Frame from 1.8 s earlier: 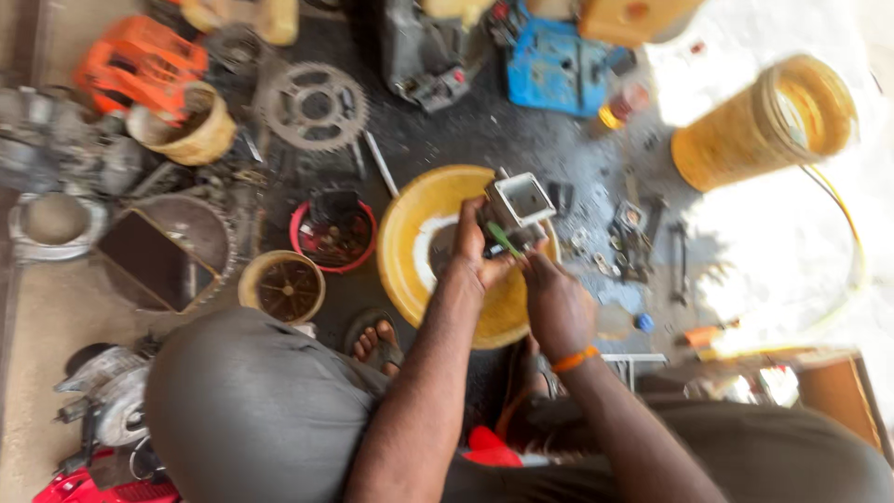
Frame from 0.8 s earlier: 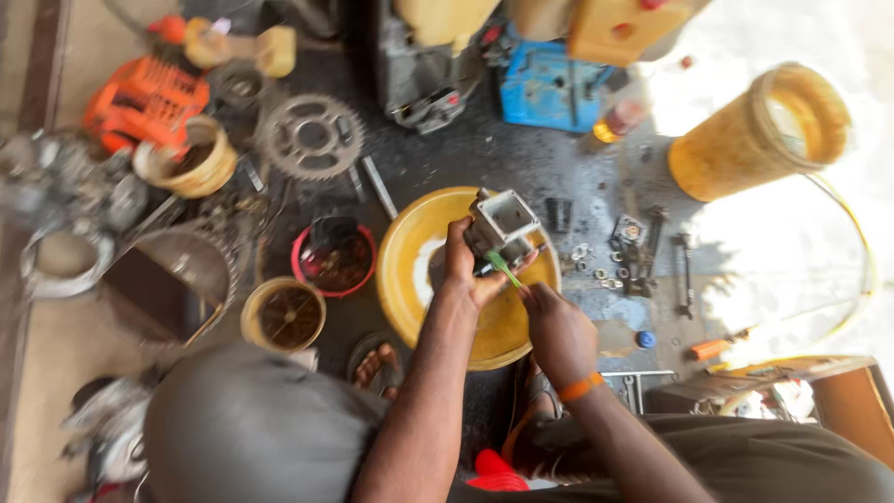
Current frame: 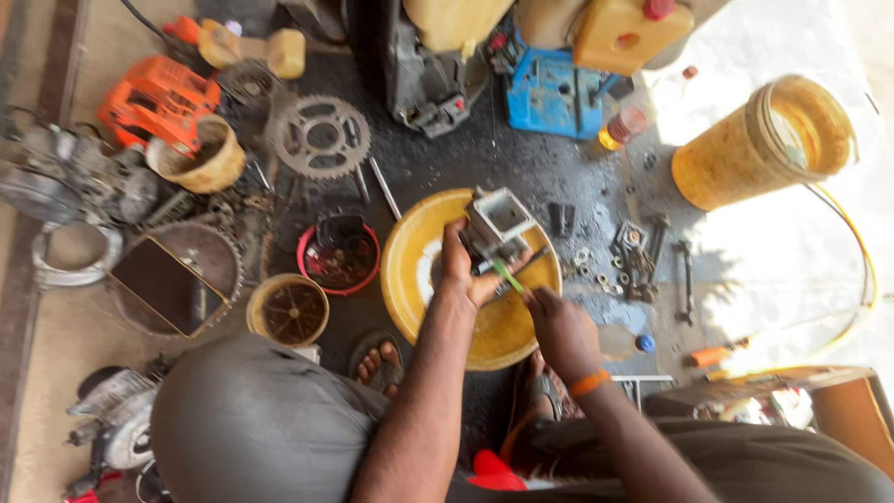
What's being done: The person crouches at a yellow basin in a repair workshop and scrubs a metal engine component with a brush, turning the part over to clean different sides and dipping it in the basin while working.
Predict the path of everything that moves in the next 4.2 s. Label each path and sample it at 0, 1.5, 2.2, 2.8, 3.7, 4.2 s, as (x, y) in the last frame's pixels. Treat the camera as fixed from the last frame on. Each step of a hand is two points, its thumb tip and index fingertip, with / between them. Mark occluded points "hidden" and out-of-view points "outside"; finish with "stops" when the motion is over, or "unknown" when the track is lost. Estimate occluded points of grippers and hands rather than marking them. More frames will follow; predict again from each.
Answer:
gray metal engine component: (496, 229) (473, 236) (472, 237) (480, 234) (516, 277) (489, 259)
green toothbrush: (513, 282) (510, 256) (515, 263) (514, 255) (546, 245) (547, 242)
left hand: (463, 219)/(489, 208) (463, 227)/(462, 227) (471, 230)/(445, 226) (478, 231)/(448, 225) (508, 237)/(509, 261) (482, 234)/(478, 233)
right hand: (521, 300)/(529, 308) (517, 274)/(513, 282) (518, 284)/(515, 290) (517, 271)/(519, 280) (536, 268)/(529, 277) (538, 264)/(531, 274)

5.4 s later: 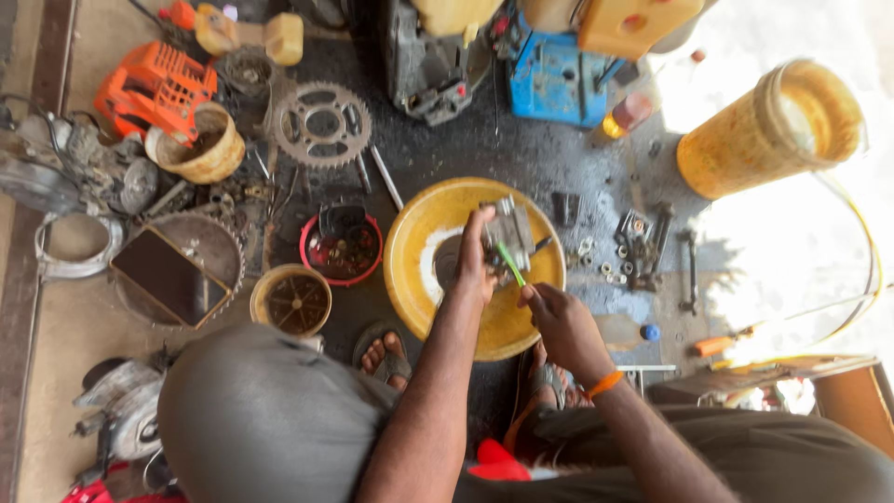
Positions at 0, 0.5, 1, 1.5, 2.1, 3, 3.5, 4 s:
gray metal engine component: (506, 238) (513, 247) (522, 254) (521, 254) (528, 261) (501, 232) (487, 212) (458, 223)
green toothbrush: (514, 270) (518, 276) (531, 262) (526, 262) (536, 267) (523, 273) (528, 268) (510, 263)
left hand: (491, 211)/(499, 217) (505, 216)/(521, 225) (516, 213)/(523, 222) (513, 219)/(533, 235) (530, 228)/(543, 242) (479, 210)/(501, 214) (453, 199)/(469, 199) (428, 211)/(452, 214)
right hand: (531, 284)/(529, 297) (534, 289)/(537, 296) (545, 279)/(549, 292) (544, 280)/(553, 288) (560, 282)/(567, 290) (535, 284)/(543, 289) (545, 285)/(548, 296) (517, 273)/(517, 273)

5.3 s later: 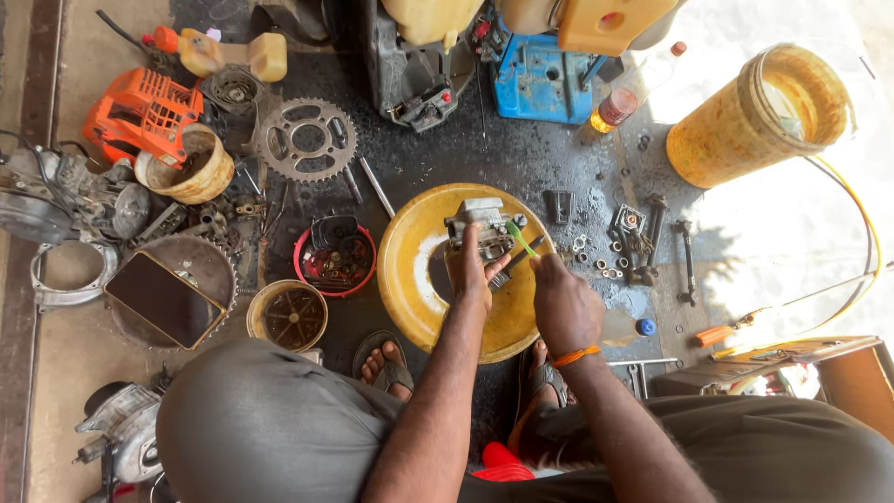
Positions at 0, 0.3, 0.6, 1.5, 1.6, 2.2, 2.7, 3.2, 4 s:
green toothbrush: (524, 242) (518, 247) (521, 250) (526, 244) (516, 256) (519, 246) (519, 246) (529, 244) (504, 257)
left hand: (476, 223)/(484, 227) (477, 225)/(469, 227) (484, 225)/(467, 227) (481, 224)/(463, 227) (477, 219)/(460, 226) (476, 220)/(466, 223) (474, 220)/(462, 223) (478, 221)/(462, 222) (454, 215)/(443, 219)
right hand: (537, 265)/(547, 276) (524, 265)/(512, 285) (523, 265)/(514, 282) (538, 265)/(546, 284) (523, 275)/(513, 297) (531, 264)/(516, 286) (529, 266)/(517, 289) (539, 265)/(545, 278) (517, 271)/(508, 298)

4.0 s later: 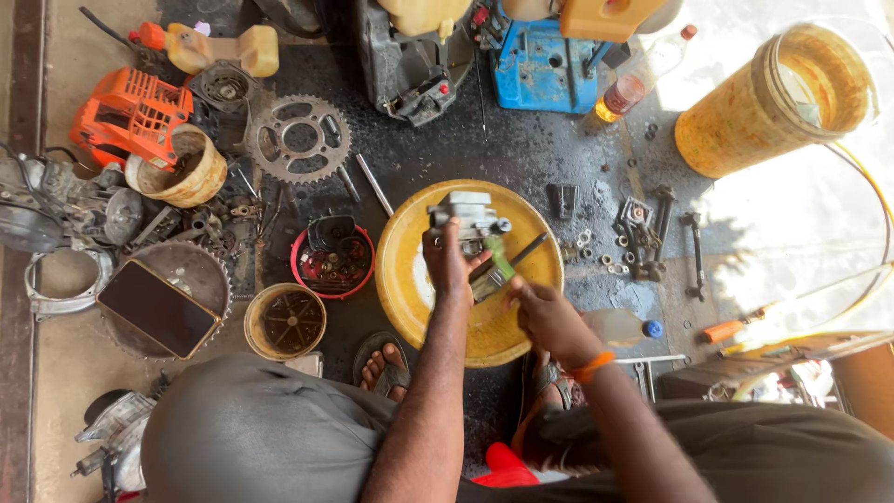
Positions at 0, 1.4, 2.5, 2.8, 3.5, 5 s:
gray metal engine component: (467, 224) (490, 250) (495, 250) (500, 256) (509, 258) (470, 240)
green toothbrush: (503, 264) (494, 282) (498, 288) (499, 296) (496, 275) (488, 280)
left hand: (451, 221)/(440, 223) (449, 229)/(482, 235) (457, 231)/(494, 248) (466, 230)/(493, 256) (467, 227)/(497, 247) (420, 243)/(462, 234)
right hand: (516, 279)/(507, 307) (512, 291)/(518, 293) (517, 297)/(531, 305) (516, 300)/(531, 307) (515, 297)/(525, 308) (505, 303)/(512, 314)

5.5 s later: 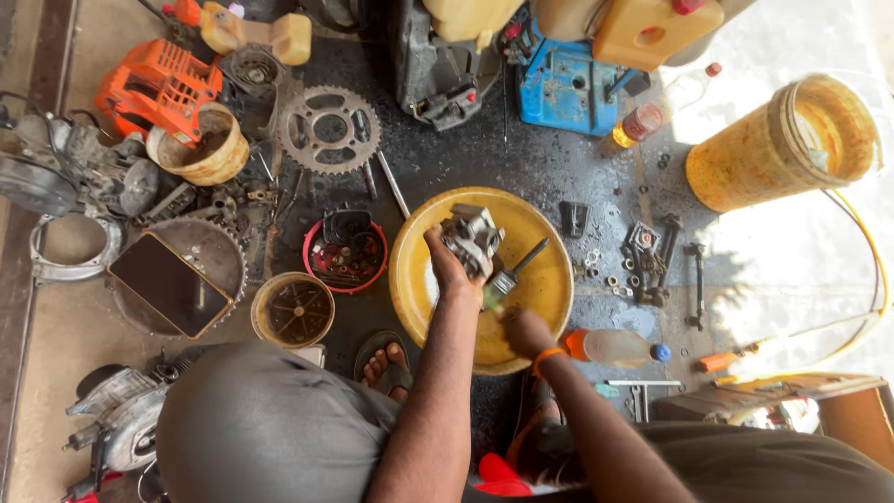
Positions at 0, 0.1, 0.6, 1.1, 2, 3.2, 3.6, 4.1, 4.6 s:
gray metal engine component: (471, 240) (470, 241) (473, 261) (467, 289) (469, 281) stops
black-handled paintbrush: (514, 271) (514, 271) (509, 258) (543, 255) (500, 227) (505, 250) (510, 243) (487, 218) (494, 233)
left hand: (428, 225)/(461, 221) (432, 222)/(455, 221) (433, 239)/(470, 249) (459, 265)/(428, 309) (471, 256)/(444, 289) (474, 255)/(438, 294) stops
right hand: (500, 321)/(497, 324) (485, 321)/(489, 327) (491, 276)/(510, 280) (538, 281)/(530, 262) (504, 279)/(501, 270) (516, 288)/(508, 279) (508, 276)/(507, 274) (496, 264)/(491, 257) (497, 261)/(508, 268)

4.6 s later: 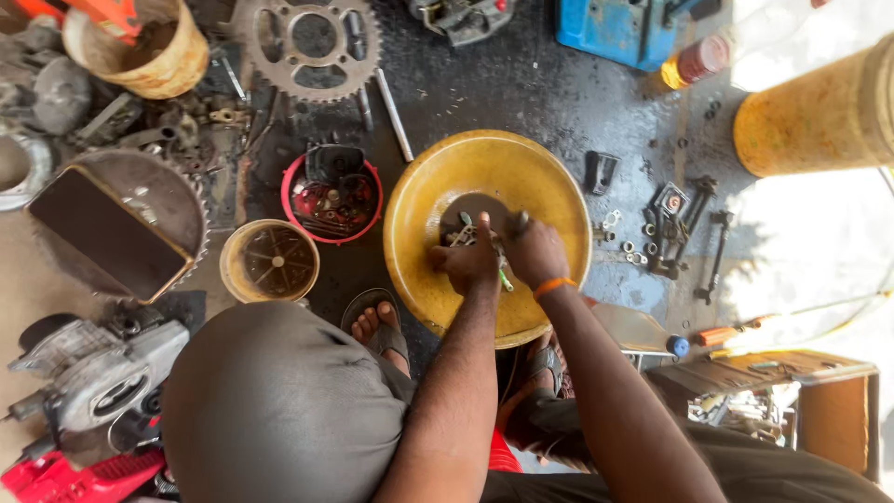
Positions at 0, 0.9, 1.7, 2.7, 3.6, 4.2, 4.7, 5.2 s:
gray metal engine component: (468, 242) (474, 242) (467, 238) (470, 277) (469, 268) (476, 272) (476, 270) (471, 264)
black-handled paintbrush: (515, 226) (552, 238) (512, 247) (530, 254) (523, 240) (528, 234) (515, 235) (520, 255)
left hand: (486, 214)/(434, 250) (484, 214)/(434, 248) (482, 211)/(432, 249) (493, 291)/(484, 238) (492, 247)/(489, 237) (494, 250)/(491, 238) (496, 255)/(489, 243) (492, 229)/(488, 230)
right hand: (505, 226)/(517, 234) (525, 242)/(525, 242) (507, 249)/(499, 246) (529, 254)/(525, 244) (503, 256)/(509, 260) (501, 245)/(502, 247) (504, 255)/(517, 263) (513, 257)/(508, 247)

